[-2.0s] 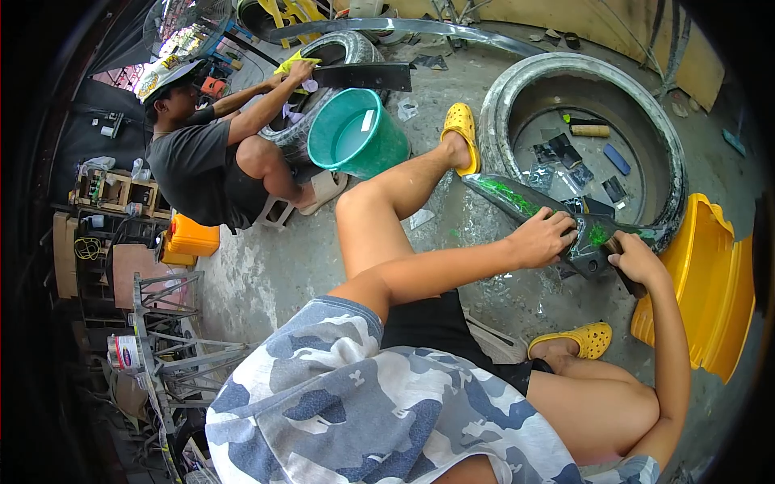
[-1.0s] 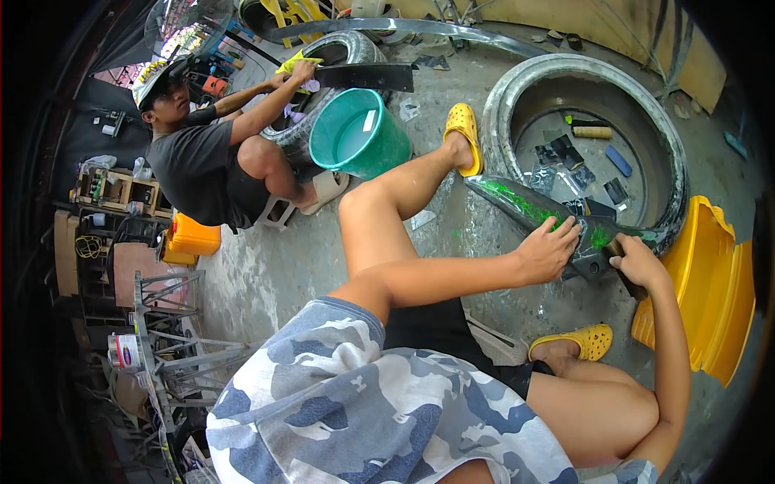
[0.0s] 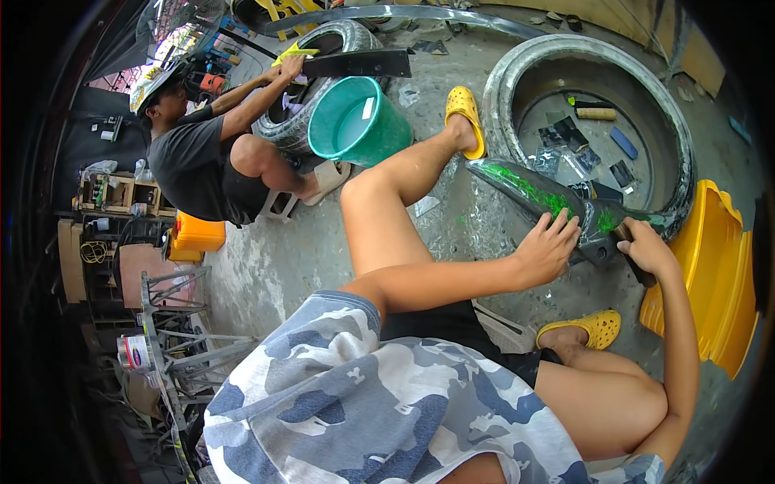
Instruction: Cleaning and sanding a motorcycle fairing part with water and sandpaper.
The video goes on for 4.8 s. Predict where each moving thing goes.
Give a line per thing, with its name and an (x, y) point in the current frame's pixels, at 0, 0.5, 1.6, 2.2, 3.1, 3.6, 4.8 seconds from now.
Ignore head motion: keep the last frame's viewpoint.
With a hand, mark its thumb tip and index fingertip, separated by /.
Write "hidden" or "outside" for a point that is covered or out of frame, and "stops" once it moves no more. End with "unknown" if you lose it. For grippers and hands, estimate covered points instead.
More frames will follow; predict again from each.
sanding block wrapped in black sandpaper: (637, 260) (629, 251) (618, 240) (604, 253) (580, 245) (584, 239) (593, 269)
left hand: (562, 261)/(579, 227) (557, 266)/(575, 231) (556, 243)/(568, 180) (551, 236)/(567, 184) (552, 236)/(576, 194) (551, 240)/(576, 197) (576, 232)/(574, 197)
right hand: (623, 245)/(626, 228) (616, 241)/(620, 215) (614, 245)/(621, 223) (595, 258)/(606, 235) (577, 248)/(590, 237) (580, 242)/(592, 230) (605, 253)/(616, 250)

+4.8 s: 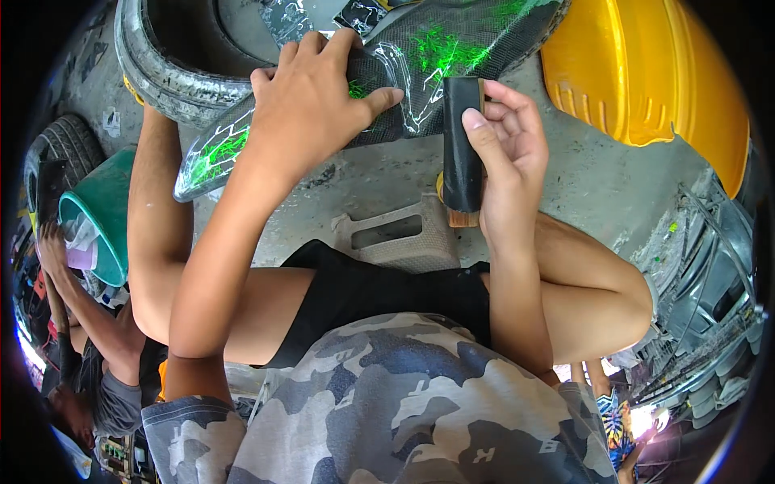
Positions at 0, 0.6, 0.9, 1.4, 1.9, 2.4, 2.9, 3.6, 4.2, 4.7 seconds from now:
sanding block wrapped in black sandpaper: (463, 150) (461, 158) (461, 165) (458, 165) (460, 164) (462, 159) (437, 152) (422, 139) (413, 138) (408, 130)
left hand: (391, 98)/(347, 44) (365, 86)/(343, 44) (366, 116)/(339, 43) (357, 107)/(334, 45) (356, 110)/(332, 44) (363, 152)/(340, 39) (361, 149)/(359, 53) (404, 71)/(336, 49) stops
right hand: (468, 113)/(484, 86) (477, 147)/(509, 98) (478, 158)/(516, 106) (471, 159)/(506, 107) (469, 158)/(503, 106) (477, 149)/(507, 100) (439, 133)/(456, 105) (417, 138)/(429, 115) (405, 151)/(417, 123) (405, 148)/(414, 118)

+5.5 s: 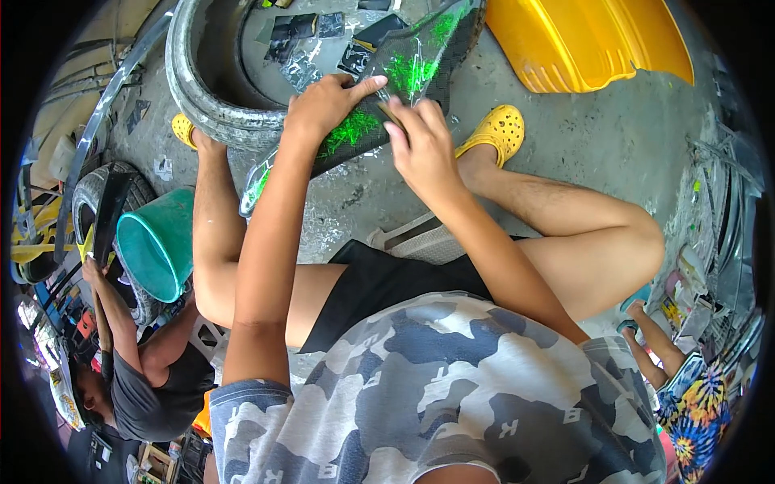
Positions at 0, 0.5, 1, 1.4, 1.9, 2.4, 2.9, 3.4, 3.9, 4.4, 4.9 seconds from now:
black carbon-pattern fairing with green flecks: (381, 97) (380, 95) (379, 94) (385, 97) (384, 92) (382, 94) (386, 93) (387, 97) (385, 101) (375, 85) (332, 79)
sanding block wrapped in black sandpaper: (394, 116) (385, 103) (391, 109) (402, 116) (389, 98) (385, 100) (406, 120) (414, 132) (407, 130) (460, 139) (430, 101)
left hand: (384, 83)/(347, 86) (385, 75)/(354, 70) (379, 74)/(358, 71) (389, 77)/(363, 76) (388, 77)/(363, 73) (385, 76)/(360, 74) (390, 76)/(360, 74) (392, 79)/(361, 75) (387, 79)/(360, 78) (359, 72)/(347, 83) (305, 97)/(315, 95)
right hand: (395, 129)/(394, 106) (390, 122)/(390, 96) (390, 114)/(389, 91) (404, 130)/(402, 107) (395, 114)/(394, 89) (386, 115)/(385, 92) (401, 127)/(404, 105) (407, 135)/(409, 115) (403, 140)/(405, 117) (461, 107)/(457, 89) (370, 101)/(411, 68)

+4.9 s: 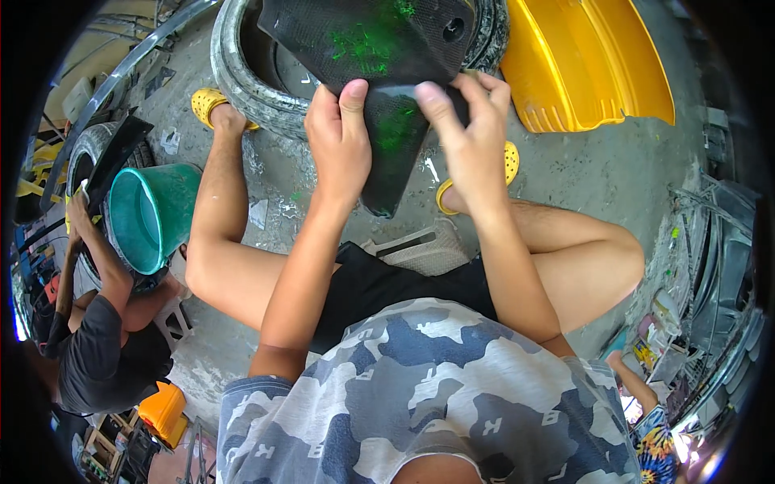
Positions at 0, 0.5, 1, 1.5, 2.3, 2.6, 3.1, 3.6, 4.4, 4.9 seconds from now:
black carbon-pattern fairing with green flecks: (385, 73) (374, 76) (369, 86) (373, 87) (374, 85) (387, 94) (402, 105) (407, 96) (407, 92) (401, 90)
sanding block wrapped in black sandpaper: (460, 109) (476, 138) (498, 189) (509, 172) (505, 168) (514, 186) hidden hidden hidden hidden
left hand: (362, 79)/(363, 85) (319, 98)/(340, 96) (285, 120)/(329, 103) (311, 175)/(321, 88) (324, 148)/(332, 107) (283, 148)/(336, 108) (285, 124)/(348, 119) (431, 180)/(365, 82) (386, 188)/(344, 73) (409, 189)/(352, 91)
right hand: (416, 96)/(447, 82) (431, 109)/(451, 97) (468, 139)/(477, 101) (457, 143)/(471, 84) (448, 141)/(467, 80) (454, 157)/(476, 91) (469, 191)/(479, 91) (466, 207)/(484, 100) (484, 208)/(504, 95) (476, 206)/(495, 98)

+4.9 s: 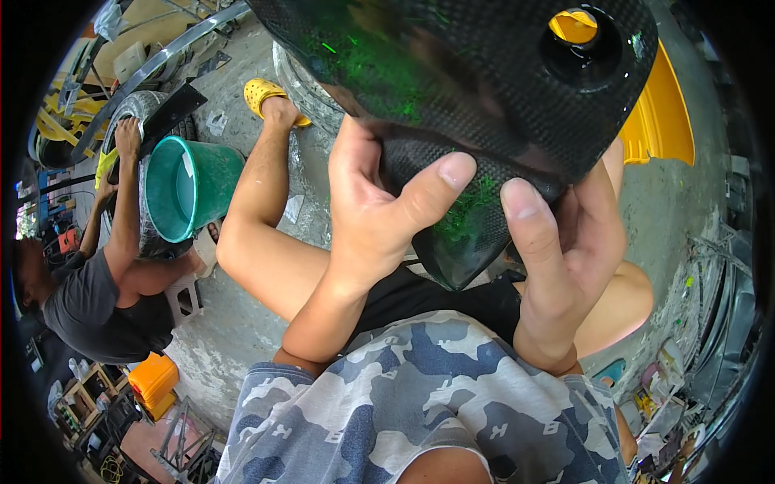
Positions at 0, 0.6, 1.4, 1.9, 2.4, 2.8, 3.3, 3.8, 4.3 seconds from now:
black carbon-pattern fairing with green flecks: (466, 97) (468, 101) (473, 97) (465, 99) (474, 77) (496, 70) (535, 41) (596, 13) (601, 34)
sanding block wrapped in black sandpaper: hidden hidden (527, 240) (527, 220) (525, 195) (520, 198) (569, 175) (617, 134) (618, 136)
left hand: (466, 169)/(426, 92) (472, 177)/(430, 88) (471, 168)/(427, 83) (467, 166)/(441, 99) (470, 123)/(456, 80) (488, 122)/(475, 78) (529, 55)/(520, 45) (610, 56)/(575, 5) (599, 62)/(582, 49)
right hand: (514, 195)/(535, 114) (524, 193)/(540, 116) (533, 187)/(546, 116) (543, 176)/(529, 121) (527, 136)/(517, 107) (527, 132)/(521, 106) (602, 103)/(576, 80) (612, 75)/(607, 76) (612, 83)/(608, 92)

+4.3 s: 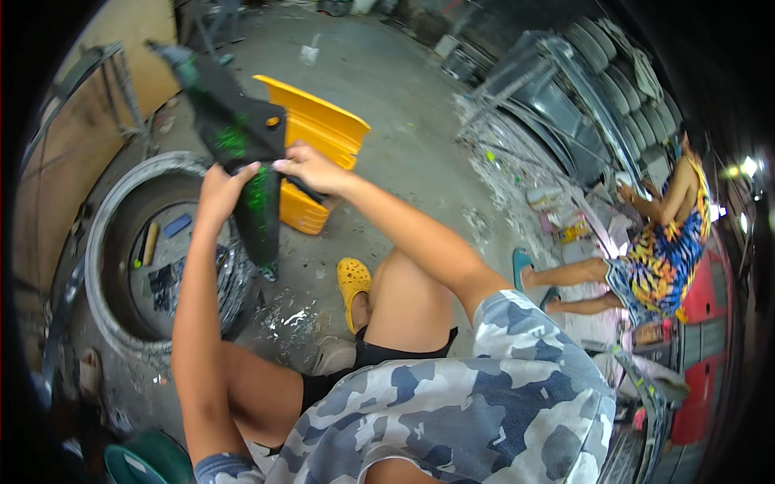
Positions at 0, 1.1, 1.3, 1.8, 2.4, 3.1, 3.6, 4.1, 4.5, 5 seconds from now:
black carbon-pattern fairing with green flecks: (242, 145) (262, 162) (259, 164) (266, 163) (268, 163) (270, 165) (278, 162) stops
sanding block wrapped in black sandpaper: (308, 188) (327, 194) (322, 198) (333, 201) (338, 208) (337, 203) (337, 204) stops
left hand: (253, 168)/(243, 167) (269, 178)/(265, 178) (266, 182)/(262, 179) (267, 184)/(261, 178) (272, 182)/(263, 175) (273, 178)/(268, 177) (279, 175)/(272, 178) (281, 171)/(272, 168) stops
right hand: (272, 168)/(280, 171) (288, 169)/(292, 175) (280, 173)/(284, 176) (286, 177)/(289, 170) (286, 173)/(294, 165) (291, 177)/(298, 171) (299, 171)/(301, 173) (302, 167)/(296, 169) (301, 169)/(302, 172) (302, 170)/(306, 171)

